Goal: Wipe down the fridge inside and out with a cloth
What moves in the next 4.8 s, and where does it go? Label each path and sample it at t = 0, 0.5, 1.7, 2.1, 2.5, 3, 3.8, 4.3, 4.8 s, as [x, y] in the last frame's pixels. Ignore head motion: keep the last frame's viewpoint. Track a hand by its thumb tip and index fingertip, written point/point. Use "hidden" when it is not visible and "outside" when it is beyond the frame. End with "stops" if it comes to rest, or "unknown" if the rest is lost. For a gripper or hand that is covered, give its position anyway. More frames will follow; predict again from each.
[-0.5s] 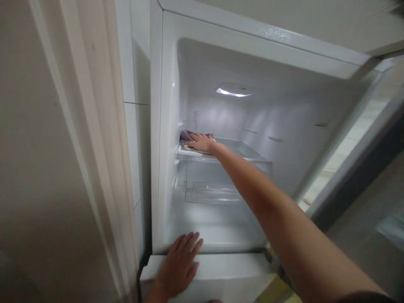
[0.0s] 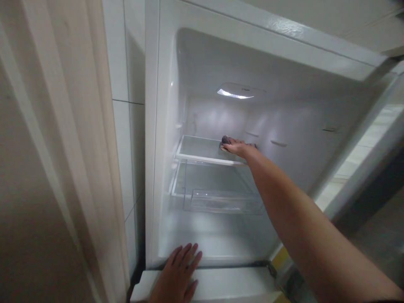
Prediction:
gray-brown and beige cleaning cloth: [235, 145] [197, 148] hidden [213, 147] [246, 153] [203, 137] [238, 182] [226, 229] [185, 211]
right hand: [222, 145]/[227, 141] [190, 152]/[188, 142] unknown

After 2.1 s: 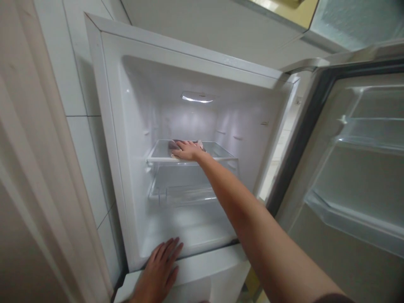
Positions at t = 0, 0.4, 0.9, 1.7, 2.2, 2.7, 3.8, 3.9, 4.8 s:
gray-brown and beige cleaning cloth: [185, 147] [214, 149] [176, 139] [201, 174] [206, 219] [167, 211] [167, 211] [175, 220] [189, 222]
right hand: [172, 152]/[175, 145] [201, 151]/[204, 147] [166, 143]/[169, 138] [202, 192]/[200, 178] [197, 212]/[200, 207] [157, 221]/[158, 213] [155, 217]/[158, 208] [162, 232]/[163, 220] unknown

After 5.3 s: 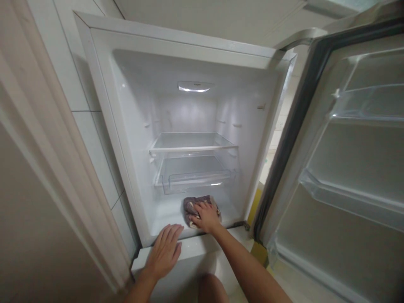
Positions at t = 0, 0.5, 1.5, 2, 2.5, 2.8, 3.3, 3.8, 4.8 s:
gray-brown and beige cleaning cloth: [199, 209] [222, 217] hidden hidden hidden [207, 230] [175, 226] [225, 253] [195, 266]
clear plastic fridge drawer: [196, 174] [196, 174] [201, 239] [199, 248] [198, 256] [193, 259] [198, 261] [194, 247] [195, 249]
left hand: [177, 242]/[183, 229] [187, 213]/[195, 203] outside/[195, 282] unknown
right hand: [189, 218]/[191, 207] [212, 225]/[211, 215] unknown

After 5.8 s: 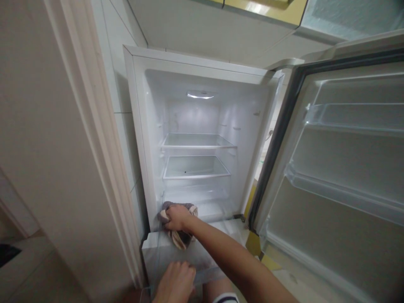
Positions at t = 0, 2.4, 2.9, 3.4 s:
gray-brown and beige cleaning cloth: [179, 222] [199, 248] [200, 205] [202, 227]
left hand: [189, 285]/[192, 276] [198, 265]/[204, 234] [203, 208]/[205, 198] [192, 234]/[208, 227]
right hand: [166, 230]/[168, 222] [220, 264]/[216, 272] unknown

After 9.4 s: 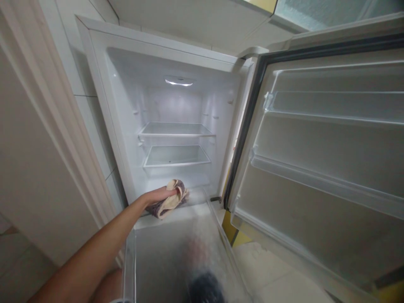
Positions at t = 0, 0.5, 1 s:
gray-brown and beige cleaning cloth: [169, 199] [168, 185] [151, 261]
left hand: [180, 192]/[178, 193] [168, 184]/[168, 176] [172, 257]/[169, 249]

